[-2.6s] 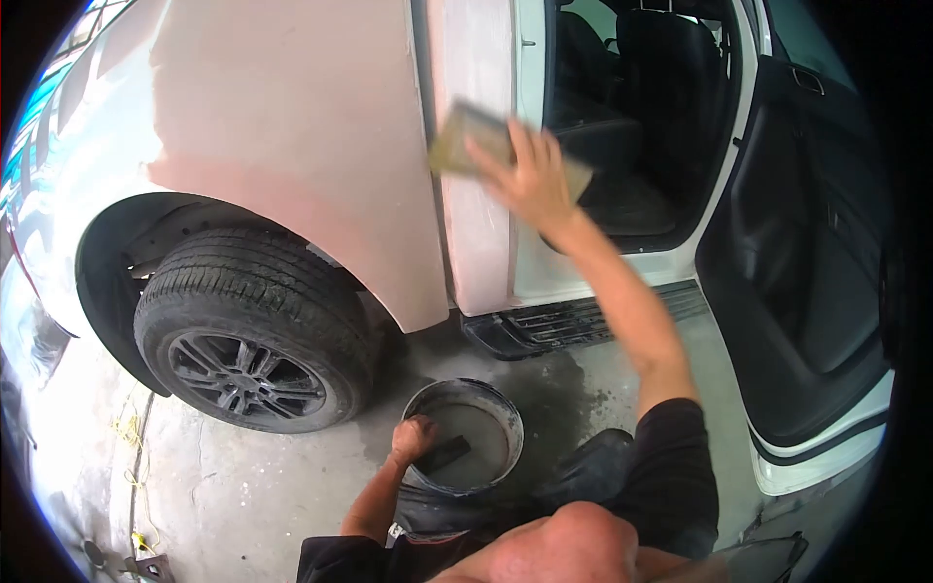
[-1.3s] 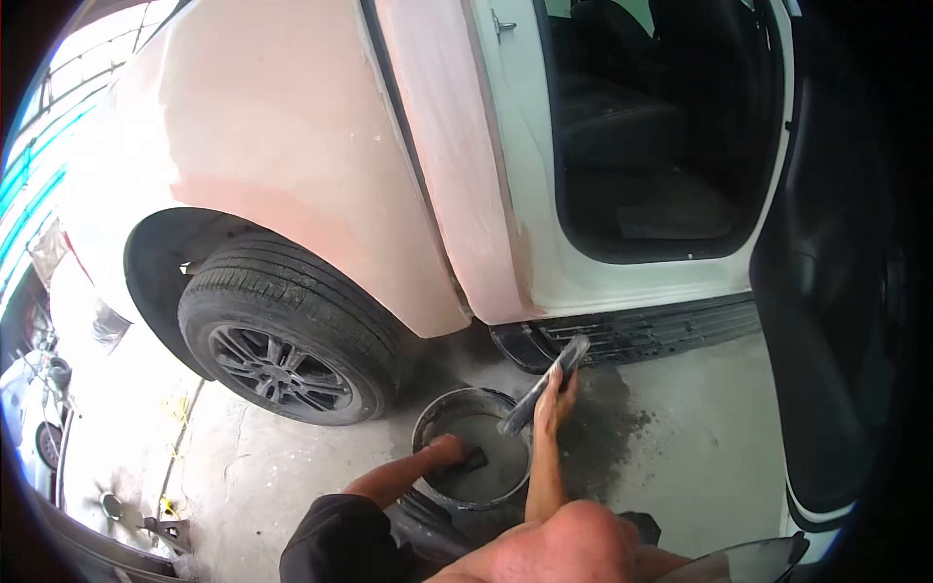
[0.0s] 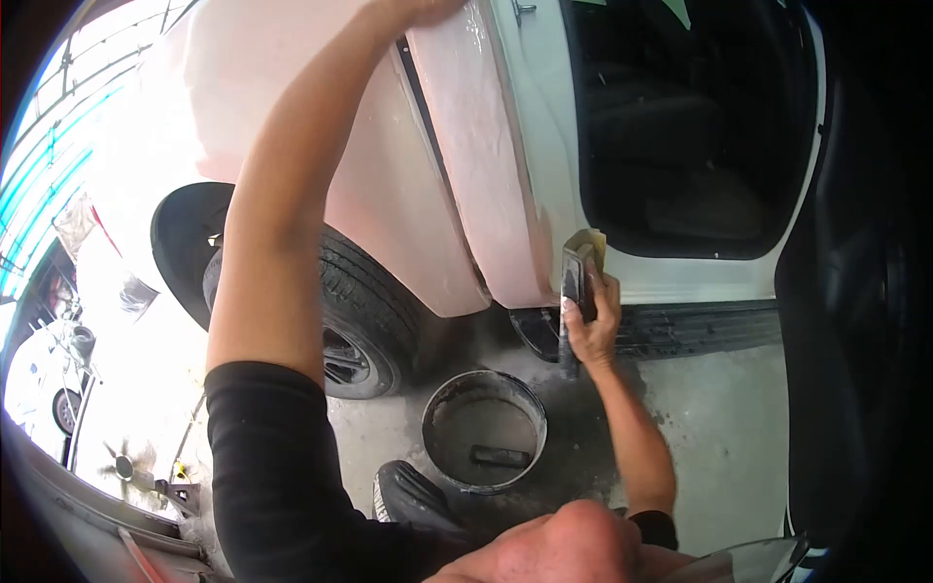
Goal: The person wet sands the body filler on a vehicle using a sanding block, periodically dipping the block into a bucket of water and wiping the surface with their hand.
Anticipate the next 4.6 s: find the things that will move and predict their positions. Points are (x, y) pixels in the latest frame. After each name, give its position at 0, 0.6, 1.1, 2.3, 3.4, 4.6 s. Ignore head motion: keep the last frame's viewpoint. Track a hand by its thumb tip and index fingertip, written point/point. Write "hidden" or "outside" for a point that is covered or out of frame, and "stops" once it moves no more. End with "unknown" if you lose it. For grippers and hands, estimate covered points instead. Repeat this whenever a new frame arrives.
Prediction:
long sanding block wrapped in tan sandpaper: (579, 296) (573, 400) (566, 383) (569, 387) stops
left hand: outside (523, 286)/(545, 231) outside (556, 243)/(506, 194) (536, 141)/(481, 90) (528, 86)/(469, 31)
right hand: (565, 302)/(589, 260) (563, 389)/(585, 355) (552, 388)/(569, 347) (557, 384)/(576, 347) stops

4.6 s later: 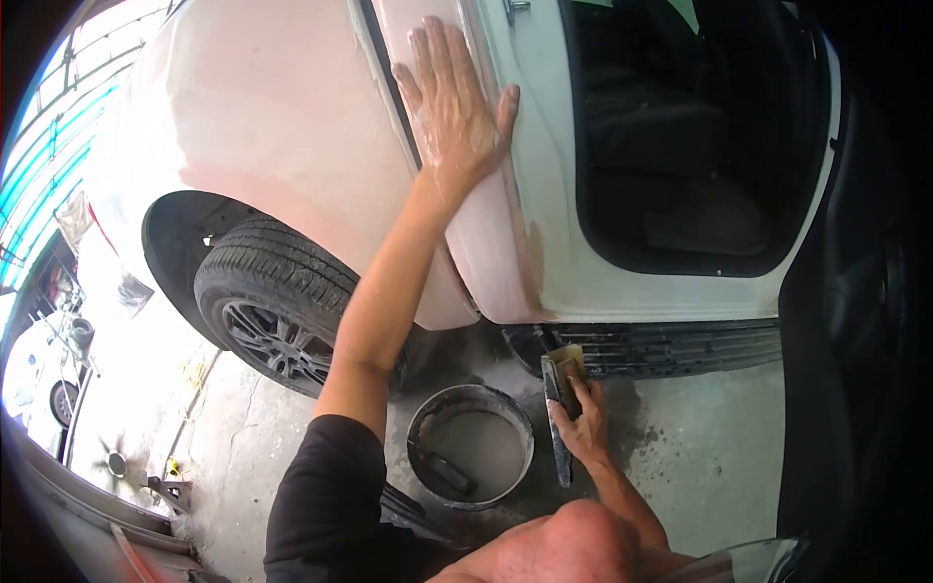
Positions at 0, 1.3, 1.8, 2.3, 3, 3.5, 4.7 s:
long sanding block wrapped in tan sandpaper: (563, 408) (560, 408) (558, 411) (559, 411) (568, 414) (537, 311) (456, 16)
left hand: (516, 91)/(449, 30) outside (520, 99)/(457, 35) (494, 6)/outside (513, 79)/(439, 21) (525, 323)/(513, 268) (475, 480)/(478, 466)
right hand: (551, 407)/(570, 371) (548, 405)/(568, 371) (549, 409)/(569, 374) (548, 408)/(568, 371) (558, 410)/(577, 379) (521, 328)/(535, 276) outside

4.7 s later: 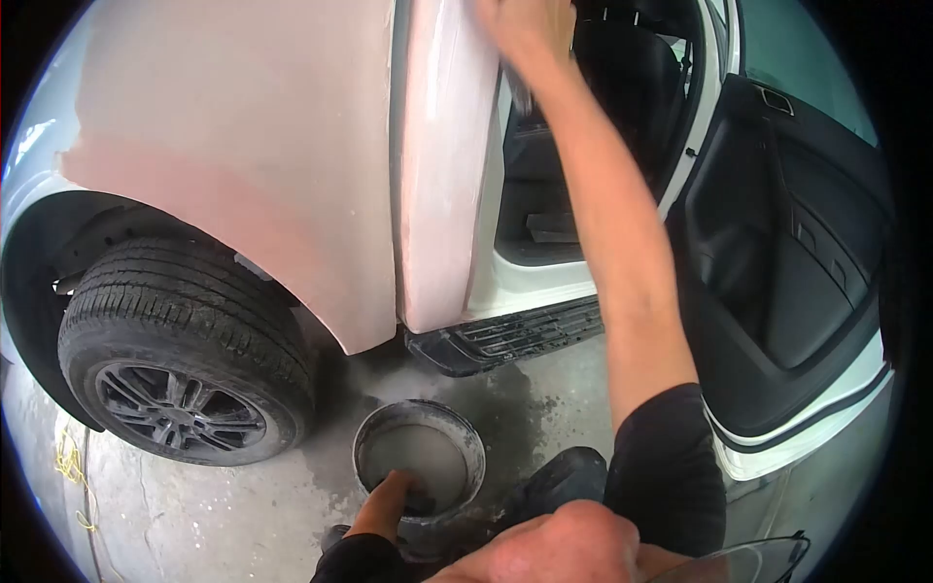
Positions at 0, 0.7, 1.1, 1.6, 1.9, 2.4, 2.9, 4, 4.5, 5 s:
long sanding block wrapped in tan sandpaper: (525, 44) (497, 117) (500, 77) (507, 98) (534, 10) (515, 76) (490, 121) (540, 13) (530, 29) (531, 38)
small black sanding block: (415, 497) (418, 497) (419, 498) (413, 493) (413, 492) (410, 496) (414, 497) (408, 496) (403, 495) (395, 492)
left hand: (423, 493)/(414, 480) (431, 493)/(423, 477) (437, 494)/(425, 473) (429, 482)/(417, 465) (427, 479)/(416, 463) (425, 475)/(416, 467) (415, 477)/(411, 472) (414, 477)/(402, 468) (415, 477)/(401, 465) (399, 452)/(390, 442)
right hand: outside (454, 108)/(469, 53) (456, 78)/(475, 27) (464, 88)/(482, 32) outside (470, 66)/(497, 15) (446, 112)/(456, 56) outside outside outside

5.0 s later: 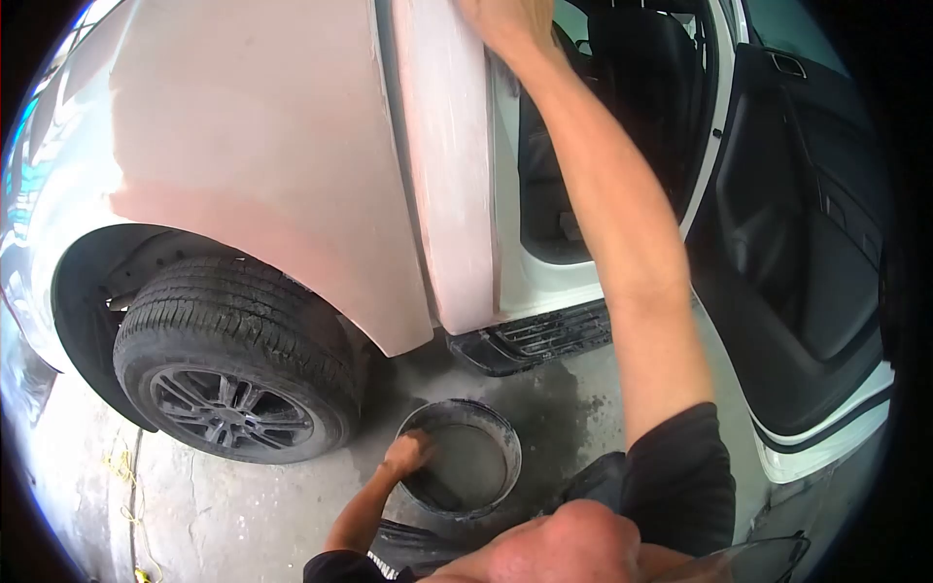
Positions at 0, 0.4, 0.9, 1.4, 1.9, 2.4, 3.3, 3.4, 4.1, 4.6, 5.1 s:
long sanding block wrapped in tan sandpaper: (509, 44) (513, 25) (509, 10) (490, 57) (461, 73) (473, 129) (471, 75) (480, 98) (495, 35) (497, 43) (501, 58)
right hand: outside outside outside (426, 58)/(428, 7) (413, 77)/(409, 23) (438, 140)/(428, 89) (428, 84)/(425, 31) (436, 100)/(425, 45) (435, 30)/outside (453, 36)/outside (458, 56)/(469, 5)

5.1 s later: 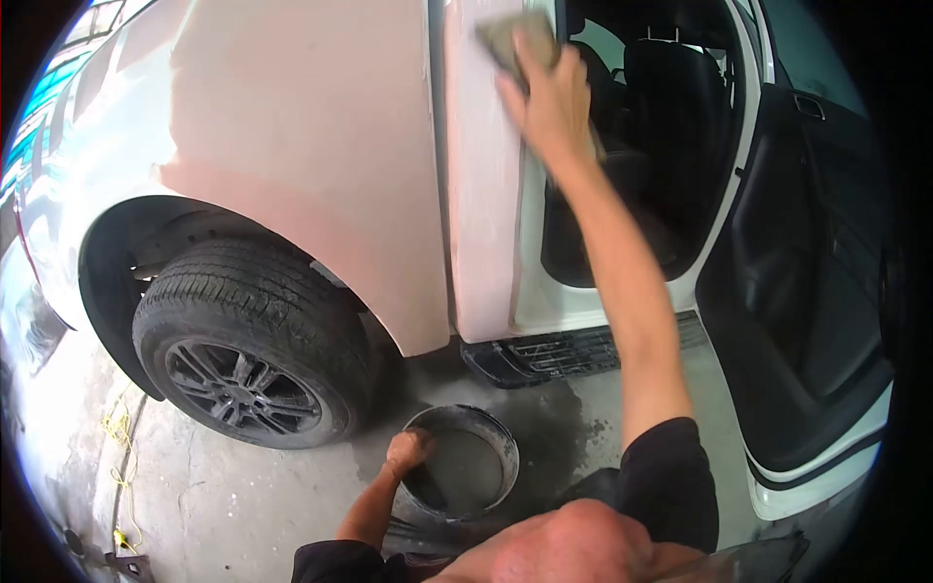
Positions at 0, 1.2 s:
long sanding block wrapped in tan sandpaper: (538, 90) (530, 38)
right hand: (500, 84)/(514, 39) (484, 30)/outside

